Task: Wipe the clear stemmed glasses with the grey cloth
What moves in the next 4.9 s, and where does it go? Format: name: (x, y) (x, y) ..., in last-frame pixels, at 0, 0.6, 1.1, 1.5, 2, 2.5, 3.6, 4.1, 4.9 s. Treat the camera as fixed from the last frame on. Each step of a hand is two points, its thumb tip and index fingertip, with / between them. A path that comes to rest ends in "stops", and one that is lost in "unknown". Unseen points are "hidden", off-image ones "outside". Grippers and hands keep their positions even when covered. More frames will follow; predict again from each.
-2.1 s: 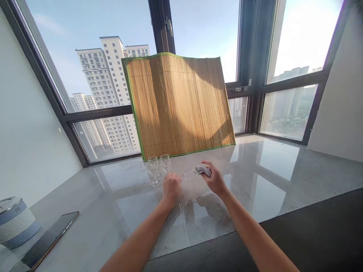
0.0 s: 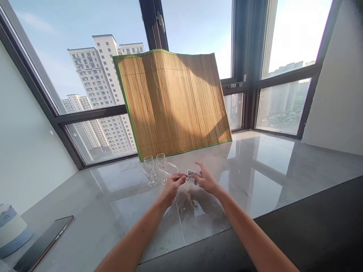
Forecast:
grey cloth: (194, 176) (197, 175) (200, 177) (186, 186) (184, 186) (198, 171) (193, 175) (197, 170) (201, 166)
clear stemmed glass: (174, 170) (182, 173) (185, 169) (185, 169) (185, 167) (200, 156) stops
clear stemmed glass: (161, 167) (161, 167) (161, 167) (161, 167) (161, 167) (161, 167) (177, 169) (185, 178) (186, 173)
left hand: (186, 176)/(189, 178) (186, 181)/(186, 184) (171, 174)/(171, 173) (163, 176)/(160, 176) (165, 177)/(161, 175) (167, 176)/(161, 171) (180, 176)/(181, 178) (176, 182)/(179, 182) (182, 179)/(183, 179)
right hand: (193, 174)/(194, 163) (196, 174)/(199, 161) (203, 177)/(201, 167) (191, 190)/(183, 179) (182, 190)/(183, 180) (196, 173)/(200, 171) (195, 177)/(195, 161) (201, 173)/(199, 159) (200, 167)/(203, 157)

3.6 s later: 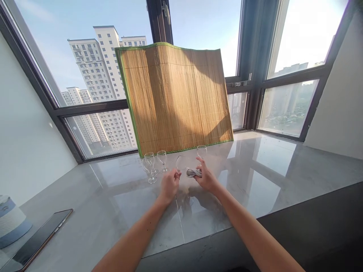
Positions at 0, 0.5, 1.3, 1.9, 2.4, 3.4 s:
grey cloth: (193, 173) (198, 169) (202, 165) (193, 177) (200, 170) (196, 173)
clear stemmed glass: (178, 166) (185, 176) (187, 171) (179, 168) stops
left hand: (181, 174)/(181, 176) (176, 179)/(179, 180) (182, 177)/(183, 177) (185, 176)/(184, 183) stops
right hand: (196, 176)/(196, 159) (202, 172)/(201, 158) (202, 165)/(204, 156) (191, 182)/(189, 166) (197, 173)/(199, 163) (195, 175)/(196, 163)

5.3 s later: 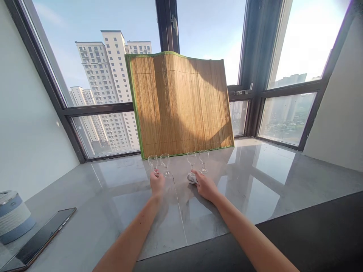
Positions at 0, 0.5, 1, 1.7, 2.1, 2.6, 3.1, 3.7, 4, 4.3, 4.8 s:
grey cloth: (192, 178) (192, 179) (191, 176) (195, 181) (201, 176) (193, 180) (193, 183) (209, 168) (191, 187) (190, 186) (194, 181)
clear stemmed glass: hidden (182, 170) (185, 176) (189, 181) (189, 179) (183, 172) (186, 176) (192, 172) (193, 167) stops
right hand: (198, 183)/(191, 172) (193, 185)/(191, 173) (196, 181)/(190, 169) (194, 186)/(192, 173) (198, 175)/(197, 165) (193, 184)/(192, 172) (195, 186)/(191, 174) (207, 170)/(208, 164) (193, 190)/(188, 180) (194, 189)/(189, 180) (199, 184)/(194, 176)

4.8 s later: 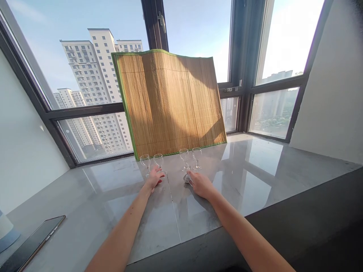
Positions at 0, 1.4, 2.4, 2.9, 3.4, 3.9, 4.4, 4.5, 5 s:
grey cloth: (188, 178) (190, 175) (192, 176) (198, 167) (194, 175) (195, 170) (182, 186) (180, 188) (182, 184)
clear stemmed glass: (186, 164) (198, 163) stops
clear stemmed glass: (158, 162) (178, 170) (183, 176) (178, 178) (168, 167) (176, 173) (179, 169) stops
left hand: (164, 172)/(159, 166) (172, 177)/(173, 175) (177, 181)/(179, 180) (186, 181)/(187, 180) (179, 172)/(178, 175) (182, 179)/(181, 176) (152, 173)/(151, 169) unknown
right hand: (192, 181)/(188, 174) (190, 178)/(189, 163) (191, 177)/(190, 163) (195, 170)/(199, 161) (192, 175)/(192, 164) (193, 172)/(195, 162) (184, 191)/(178, 179) (184, 192)/(176, 179) (187, 188)/(181, 180)

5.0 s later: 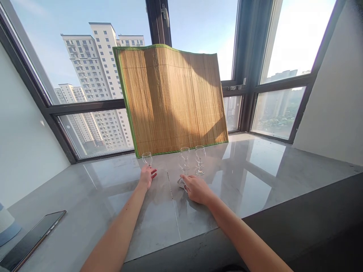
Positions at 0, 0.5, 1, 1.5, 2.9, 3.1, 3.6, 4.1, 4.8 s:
grey cloth: (183, 183) (188, 179) (188, 179) (188, 178) (190, 180) (193, 177) (192, 175) (188, 179) (190, 177)
clear stemmed glass: (180, 167) (185, 164) (186, 163) stops
clear stemmed glass: (147, 160) (150, 163) (160, 163) (170, 166) (183, 179) (184, 178) (181, 176) (173, 165) (172, 167)
left hand: (155, 167)/(151, 164) (156, 169)/(155, 166) (165, 169)/(164, 167) (172, 172)/(171, 169) (178, 180)/(180, 178) (179, 180)/(180, 179) (186, 180)/(185, 183) (181, 174)/(182, 175) (176, 173)/(175, 173)
right hand: (188, 186)/(182, 178) (193, 181)/(189, 172) (192, 182)/(188, 171) (190, 183)/(190, 169) (194, 183)/(189, 167) (193, 179)/(191, 163) (193, 178)/(192, 166) (190, 183)/(190, 169) (190, 182)/(191, 164)

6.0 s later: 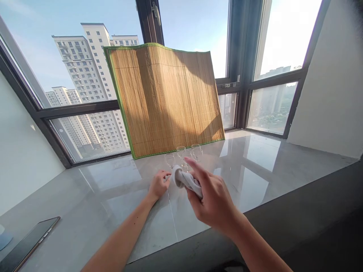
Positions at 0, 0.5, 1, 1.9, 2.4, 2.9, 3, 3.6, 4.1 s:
grey cloth: (186, 181) (215, 168) stops
clear stemmed glass: (196, 159) (196, 159) (196, 159) (196, 159) (196, 159) (198, 159) (197, 162) (149, 174) (148, 178)
clear stemmed glass: (184, 163) (184, 163) (184, 163) (168, 169) (149, 170) stops
clear stemmed glass: (170, 162) (170, 162) (148, 161) stops
right hand: (192, 188)/(187, 158) (217, 169)/(219, 159) (216, 171)/(217, 160) stops

